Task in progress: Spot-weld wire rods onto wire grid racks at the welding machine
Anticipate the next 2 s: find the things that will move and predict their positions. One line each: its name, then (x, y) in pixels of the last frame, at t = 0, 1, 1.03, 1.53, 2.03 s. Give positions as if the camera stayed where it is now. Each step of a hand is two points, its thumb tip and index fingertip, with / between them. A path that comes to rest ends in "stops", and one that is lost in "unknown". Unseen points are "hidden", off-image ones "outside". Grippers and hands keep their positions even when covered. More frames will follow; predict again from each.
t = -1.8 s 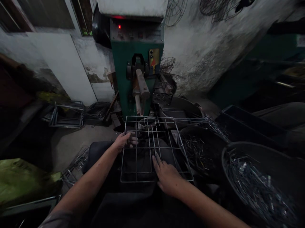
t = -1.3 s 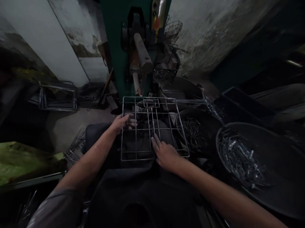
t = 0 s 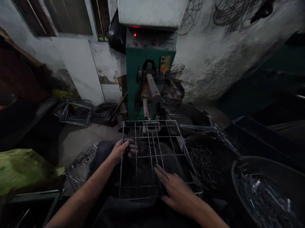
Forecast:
wire grid rack with handle: (156, 156) (151, 140) (151, 139) (151, 140) (151, 135)
left hand: (130, 141)/(131, 141) (129, 127)/(130, 127) (129, 127)/(130, 127) (129, 126)/(131, 127) (129, 123)/(130, 123)
right hand: (168, 199)/(154, 168) (158, 174)/(149, 151) (158, 174)/(149, 151) (158, 172)/(149, 149) (166, 163)/(158, 144)

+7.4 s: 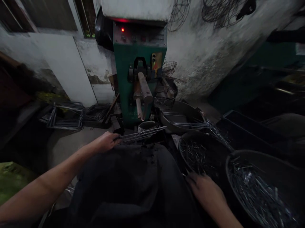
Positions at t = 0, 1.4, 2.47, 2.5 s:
wire grid rack with handle: (141, 134) (133, 130) (138, 128) (138, 128)
short wire piece: hidden (143, 122) (143, 130) (143, 130)
left hand: (121, 140)/(116, 144) (117, 134)/(113, 139) (124, 133)/(120, 138) (124, 133)/(120, 138)

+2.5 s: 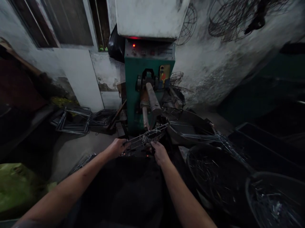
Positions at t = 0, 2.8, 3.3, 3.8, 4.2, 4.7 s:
wire grid rack with handle: (144, 139) (145, 139) (145, 140) (150, 141) (155, 139) (154, 135)
left hand: (130, 143)/(125, 148) (126, 148)/(124, 151) (127, 147)/(125, 151) (132, 148)/(129, 151) (138, 146)/(135, 149) (139, 142)/(136, 145)

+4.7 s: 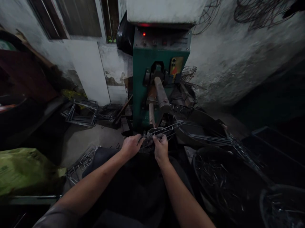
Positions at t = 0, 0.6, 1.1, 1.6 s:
wire grid rack with handle: (160, 133) (160, 131) (163, 130) (166, 129)
left hand: (143, 139)/(140, 142) (145, 135)/(142, 140) (147, 134)/(144, 138) (151, 132)/(148, 136)
right hand: (154, 135)/(157, 136) (155, 131)/(158, 133) (152, 140)/(154, 140) (152, 142)/(153, 138)

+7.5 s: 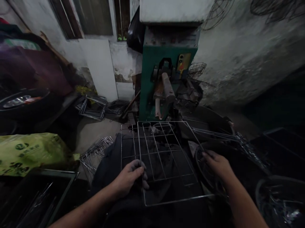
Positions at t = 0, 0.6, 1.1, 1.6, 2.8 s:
wire grid rack: (169, 160) (155, 157) (151, 154) (149, 150) (147, 161)
left hand: (145, 167)/(142, 170) (123, 166)/(124, 156) (122, 161)/(120, 150) (118, 157)/(116, 148) (114, 160)/(114, 159)

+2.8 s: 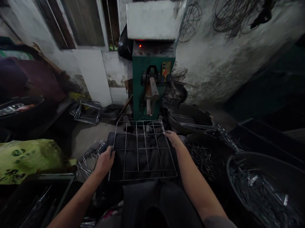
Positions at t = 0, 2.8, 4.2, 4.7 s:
short wire rod: hidden hidden (164, 139) (148, 131)
left hand: (114, 151)/(114, 150) (128, 131)/(130, 129) stops
right hand: (162, 132)/(163, 134) (205, 158)/(207, 160) (171, 140)/(168, 140) (152, 132)/(149, 132)

